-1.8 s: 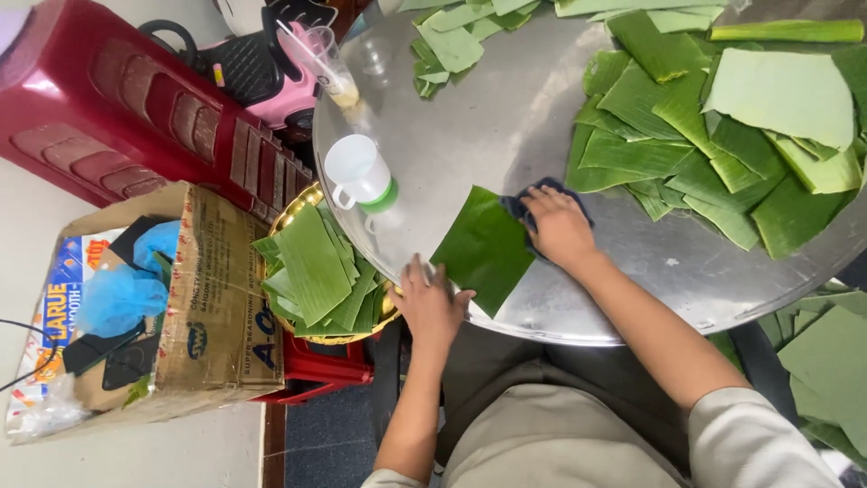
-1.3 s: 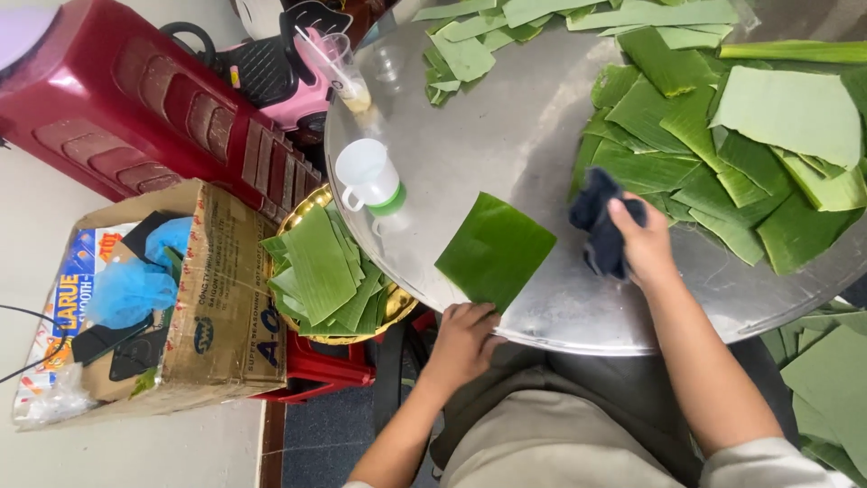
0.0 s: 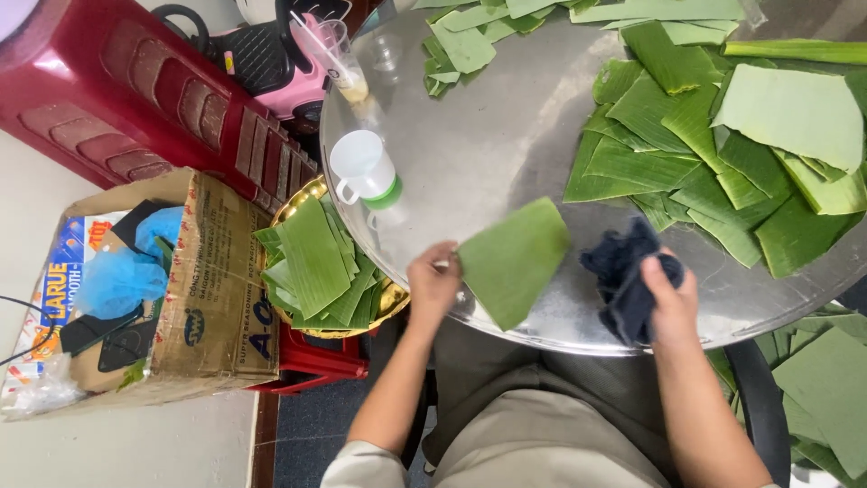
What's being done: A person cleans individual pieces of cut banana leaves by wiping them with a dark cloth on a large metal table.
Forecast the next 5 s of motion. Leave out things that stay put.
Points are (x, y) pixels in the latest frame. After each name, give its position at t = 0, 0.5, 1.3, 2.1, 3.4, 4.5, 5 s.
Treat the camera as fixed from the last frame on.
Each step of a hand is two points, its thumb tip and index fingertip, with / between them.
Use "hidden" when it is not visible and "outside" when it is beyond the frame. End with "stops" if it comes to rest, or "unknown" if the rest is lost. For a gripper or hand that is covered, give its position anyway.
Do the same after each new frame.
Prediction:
dark cloth: (627, 281) (479, 258) (517, 310) (525, 220) (553, 324) (500, 263) (501, 262)
square banana leaf piece: (513, 260) (513, 263) (505, 258) (493, 264) (505, 259) (502, 252) (502, 252)
left hand: (458, 259)/(461, 246) (441, 281)/(436, 270) (425, 285)/(431, 259) (450, 280)/(431, 259) (435, 257)/(438, 258) (467, 307)/(469, 310) (457, 317)/(460, 326)
right hand: (643, 261)/(649, 261) (469, 291)/(447, 268) (511, 332)/(490, 331) (511, 239)/(497, 211) (539, 332)/(529, 333) (467, 288)/(462, 282) (461, 295)/(459, 280)

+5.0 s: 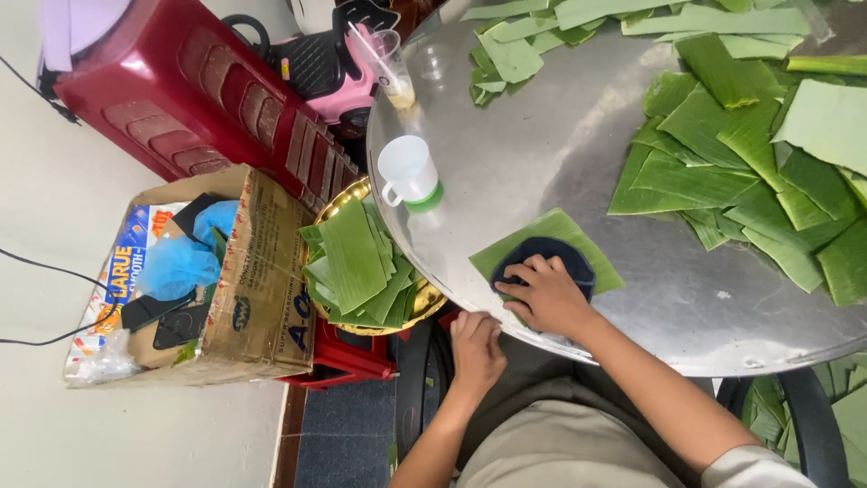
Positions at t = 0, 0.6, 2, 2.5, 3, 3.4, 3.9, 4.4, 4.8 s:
left hand: (496, 325)/(499, 334) (463, 342)/(456, 348) (513, 319)/(505, 313) (501, 322)/(502, 320) (421, 327)/(405, 336) (506, 311)/(504, 316) (509, 318)/(506, 316) (368, 318)/(360, 336) (499, 295)/(503, 269)
right hand: (502, 304)/(500, 288) (502, 301)/(501, 288) (505, 299)/(504, 289) (506, 298)/(503, 289) (504, 297)/(504, 286) (507, 300)/(506, 289) (507, 292)/(505, 288) (504, 292)/(501, 271) (527, 292)/(511, 278)

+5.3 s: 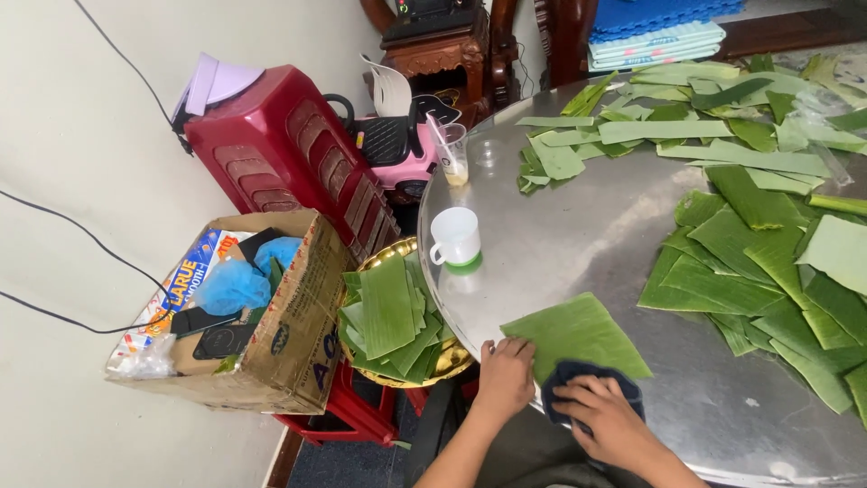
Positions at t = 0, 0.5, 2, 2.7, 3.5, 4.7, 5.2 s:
dark cloth: (592, 393) (682, 431) (680, 422) (676, 419) (682, 424) (690, 420) (530, 319)
square banana leaf piece: (574, 342) (585, 347) (383, 279) stops
fan-shaped banana leaf piece: (671, 293) (671, 293) (671, 293) (671, 293) (680, 290) (576, 338) (579, 334)
left hand: (525, 367)/(534, 348) (540, 344)/(530, 326) (600, 301)/(574, 325) (615, 330)/(612, 315) (645, 305)/(652, 311) (516, 362)/(518, 354) (498, 347)/(500, 341)
right hand: (568, 423)/(551, 410) (675, 429)/(661, 428) (664, 429)/(650, 423) (664, 427)/(648, 421) (664, 432)/(651, 424) (692, 410)/(682, 401) (515, 344)/(499, 330)

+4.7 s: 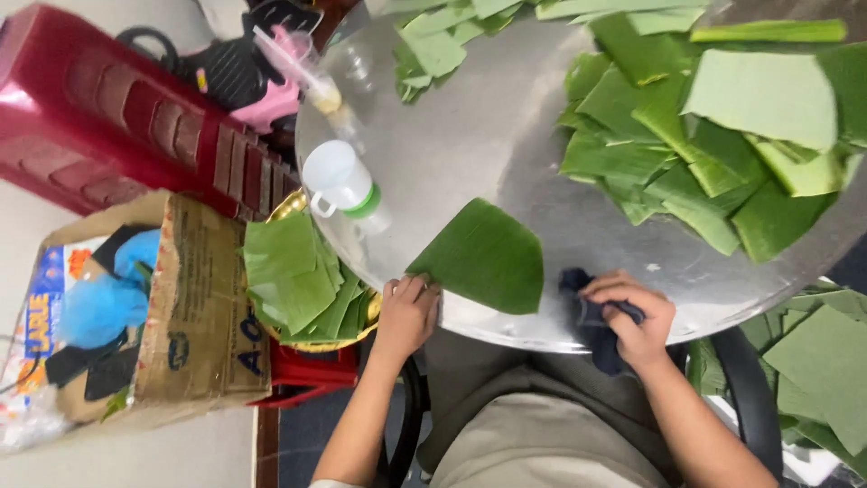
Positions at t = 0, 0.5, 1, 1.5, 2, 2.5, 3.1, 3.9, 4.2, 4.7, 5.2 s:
dark cloth: (597, 316) (441, 251) (507, 274) (494, 240) (487, 228) (525, 275) (586, 303) (525, 279) (481, 277) (483, 257) (491, 233)
fan-shaped banana leaf piece: (488, 258) (490, 252) (472, 253) (472, 260) (474, 262) (478, 255) (489, 255) (484, 239) (484, 239) (483, 238) (487, 246)
left hand: (437, 298)/(437, 290) (416, 289)/(416, 282) (419, 288)/(417, 279) (421, 289)/(420, 282) (415, 291)/(418, 281) (418, 274)/(406, 260) (411, 252)/(422, 247) (459, 310)/(432, 284) (465, 315)/(425, 261) (473, 316)/(430, 255) (476, 316)/(454, 252)
right hand: (598, 305)/(589, 299) (431, 282)/(414, 271) (493, 303)/(470, 290) (472, 260)/(454, 240) (469, 250)/(457, 228) (511, 302)/(489, 284) (576, 312)/(560, 303) (513, 276)/(502, 260) (462, 295)/(455, 275) (455, 258)/(447, 242) (469, 226)/(463, 207)

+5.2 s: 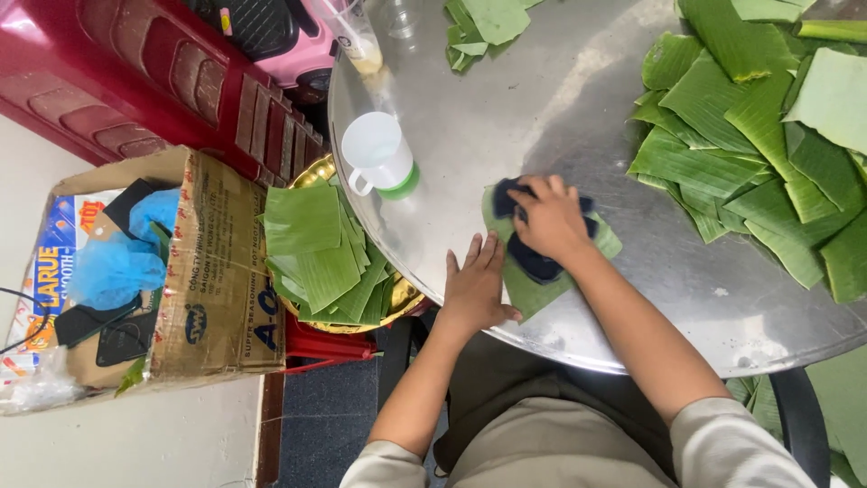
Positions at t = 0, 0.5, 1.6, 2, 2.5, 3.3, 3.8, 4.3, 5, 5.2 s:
dark cloth: (542, 228) (540, 215) (560, 239) (555, 267) (595, 274) (550, 262) (645, 332) (648, 331) (637, 323) (639, 323)
fan-shaped banana leaf piece: (545, 247) (548, 250) (545, 245) (547, 243) (543, 244) (544, 240) (544, 239) (556, 233) (317, 251) (301, 238)
left hand: (521, 319)/(501, 245) (521, 322)/(493, 230) (522, 322)/(484, 227) (521, 324)/(484, 228) (525, 313)/(490, 229) (493, 274)/(488, 213) (494, 200)/(489, 184) (497, 167)/(505, 167) (252, 225)/(258, 225) (241, 273)/(250, 272)
right hand: (519, 218)/(513, 195) (512, 217)/(504, 187) (529, 240)/(515, 209) (527, 280)/(505, 251) (564, 269)/(553, 236) (527, 282)/(500, 251) (640, 338)/(606, 316) (636, 333)/(607, 316) (623, 329)/(598, 315) (626, 328)/(600, 315)

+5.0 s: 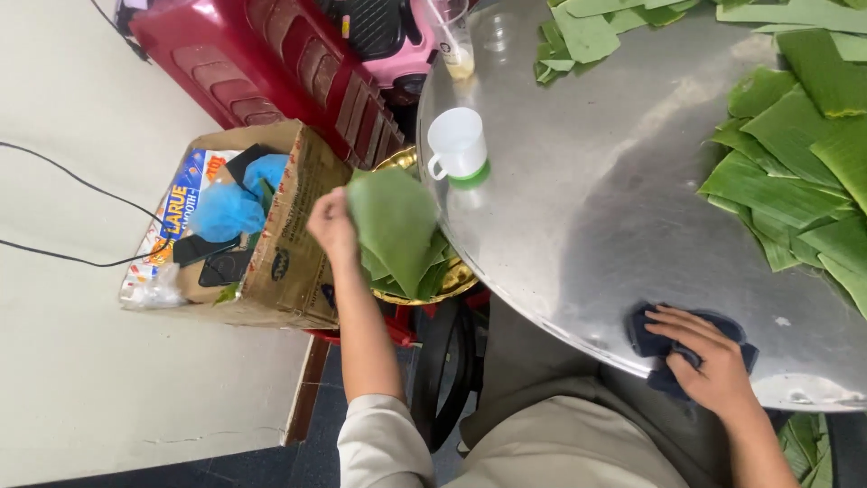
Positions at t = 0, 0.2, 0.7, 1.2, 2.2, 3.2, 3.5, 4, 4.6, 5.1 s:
dark cloth: (688, 344) (691, 345) (695, 350) (691, 355) (559, 274) (614, 302) (627, 264) (618, 335) (756, 379) (737, 344)
fan-shaped banana leaf piece: (393, 224) (377, 216) (401, 232) stops
rectangular banana leaf piece: (768, 194) (768, 194) (768, 194) (780, 205) (609, 253) (594, 256) (589, 257) (599, 261) (591, 254) (600, 260)
left hand: (343, 193)/(348, 194) (321, 237)/(328, 239) (469, 203)/(472, 202) (734, 184)/(716, 196) (512, 271)/(515, 264) (518, 270)/(517, 263) (520, 269)/(517, 260) (545, 287)/(543, 271) (601, 294)/(626, 278) (539, 259)/(528, 226)
right hand: (673, 348)/(648, 330) (676, 349)/(650, 330) (670, 352)/(648, 333) (677, 360)/(650, 336) (536, 276)/(521, 254) (589, 308)/(562, 279) (592, 251)/(599, 217) (601, 338)/(573, 326) (802, 379)/(774, 349) (774, 340)/(762, 308)

